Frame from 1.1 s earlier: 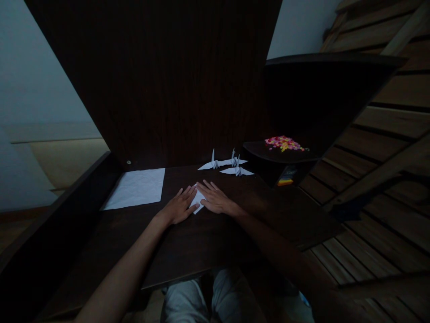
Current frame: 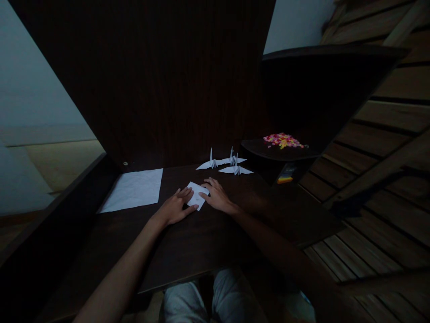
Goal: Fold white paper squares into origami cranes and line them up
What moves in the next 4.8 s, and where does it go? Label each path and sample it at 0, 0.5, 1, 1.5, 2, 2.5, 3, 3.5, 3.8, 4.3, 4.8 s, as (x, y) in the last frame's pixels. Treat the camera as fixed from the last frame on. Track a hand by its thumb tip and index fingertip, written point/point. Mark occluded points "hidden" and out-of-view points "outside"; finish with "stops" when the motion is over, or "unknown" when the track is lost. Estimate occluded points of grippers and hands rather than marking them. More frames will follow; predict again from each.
left hand: (197, 207)/(195, 193) (195, 206)/(196, 190) (187, 200)/(191, 184) (186, 199)/(191, 183) (191, 195)/(193, 183) (187, 194)/(188, 181) (187, 195)/(188, 181) (187, 198)/(191, 184) (188, 204)/(194, 196) (193, 200)/(194, 192) (196, 204)/(194, 196)
right hand: (200, 194)/(200, 187) (206, 194)/(199, 187) (205, 195)/(199, 188) (203, 196)/(196, 187) (202, 191)/(199, 183) (205, 190)/(201, 181) (202, 197)/(194, 192) (203, 195)/(198, 197) (207, 190)/(202, 198) (205, 195)/(196, 192) (206, 196)/(198, 190)

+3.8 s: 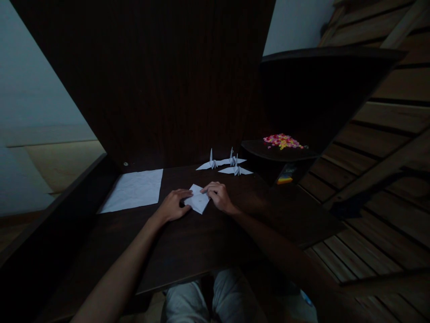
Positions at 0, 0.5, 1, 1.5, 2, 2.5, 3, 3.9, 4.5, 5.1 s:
left hand: (188, 205)/(194, 196) (193, 200)/(194, 193) (196, 204)/(194, 196) (194, 200)/(197, 193) (193, 202)/(199, 195) (191, 201)/(194, 191) (190, 198)/(184, 182) (195, 205)/(200, 194) (198, 207)/(198, 196) (196, 202)/(198, 190)
right hand: (207, 191)/(202, 198) (205, 195)/(196, 192) (206, 196)/(198, 191) (202, 194)/(200, 190) (201, 197)/(194, 193) (200, 199)/(192, 191) (199, 200)/(192, 192) (200, 197)/(194, 190) (206, 193)/(199, 184) (202, 190)/(199, 188)

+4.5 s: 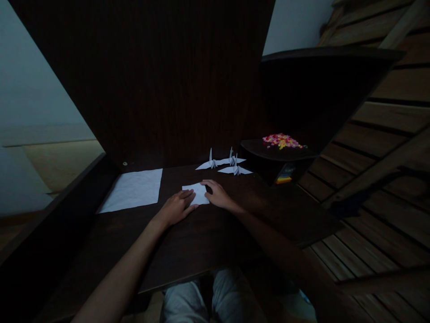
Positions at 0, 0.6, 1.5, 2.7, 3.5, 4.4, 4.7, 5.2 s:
left hand: (198, 207)/(198, 195) (195, 202)/(197, 190) (196, 200)/(195, 203) (190, 192)/(191, 192) (192, 192)/(192, 188) (197, 202)/(197, 189) stops
right hand: (206, 193)/(198, 184) (202, 190)/(198, 188) (202, 191)/(199, 187) (206, 185)/(202, 173) (200, 190)/(197, 188) (202, 189)/(202, 181) (200, 189)/(199, 183) (200, 192)/(199, 186)

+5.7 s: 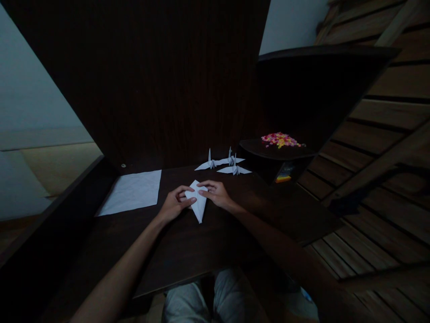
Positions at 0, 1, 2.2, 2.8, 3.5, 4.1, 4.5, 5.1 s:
partly folded white origami paper: (197, 199) (197, 200) (192, 195) (190, 193) (187, 190) (189, 188) stops
left hand: (197, 200)/(193, 192) (195, 195)/(192, 197) (191, 190)/(185, 183) (191, 190)/(188, 190) (186, 185)/(184, 187) (187, 185)/(187, 186) stops
right hand: (199, 193)/(197, 187) (198, 193)/(197, 190) (197, 196)/(194, 184) (195, 201)/(191, 184) (195, 201)/(192, 181) (196, 197)/(195, 176) (198, 191)/(196, 180) (199, 187)/(197, 184)

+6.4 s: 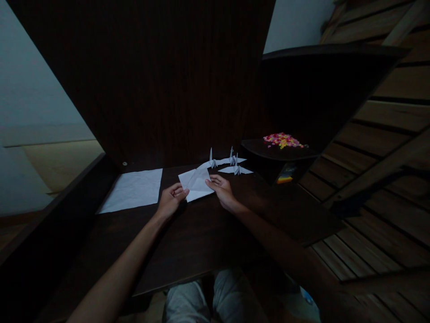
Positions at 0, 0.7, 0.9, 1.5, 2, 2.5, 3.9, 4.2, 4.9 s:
partly folded white origami paper: (196, 184) (192, 190) (194, 187) (194, 183) (197, 187) (196, 194) stops
left hand: (192, 190)/(189, 186) (185, 193)/(183, 172) (186, 192)/(190, 178) (192, 191)/(192, 188) (188, 191)/(185, 182) (187, 198)/(188, 190) (186, 193)/(186, 183) stops
right hand: (206, 181)/(208, 178) (204, 187)/(202, 188) (204, 186)/(202, 186) (205, 183)/(209, 182) (207, 180)/(210, 175) (208, 190)/(203, 185) (202, 190)/(201, 191) (201, 191)/(202, 193) (202, 190)/(202, 189)

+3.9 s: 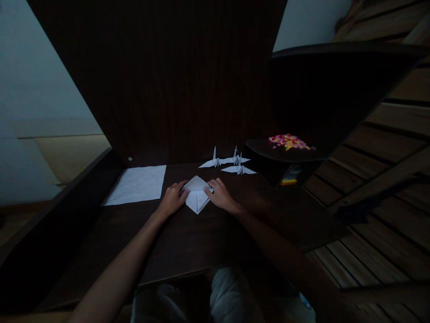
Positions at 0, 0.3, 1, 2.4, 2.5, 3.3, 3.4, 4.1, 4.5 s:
left hand: (189, 190)/(189, 180) (188, 190)/(188, 179) (188, 190)/(186, 179) (187, 185)/(186, 182) (186, 185)/(187, 183) (189, 194)/(188, 178) (190, 193)/(189, 178) (192, 193)/(191, 183) (193, 193)/(194, 190)
right hand: (204, 188)/(204, 189) (203, 188)/(204, 191) (204, 188)/(204, 187) (198, 193)/(193, 187) (197, 194)/(193, 187) (197, 195)/(194, 185) (198, 195)/(194, 185) stops

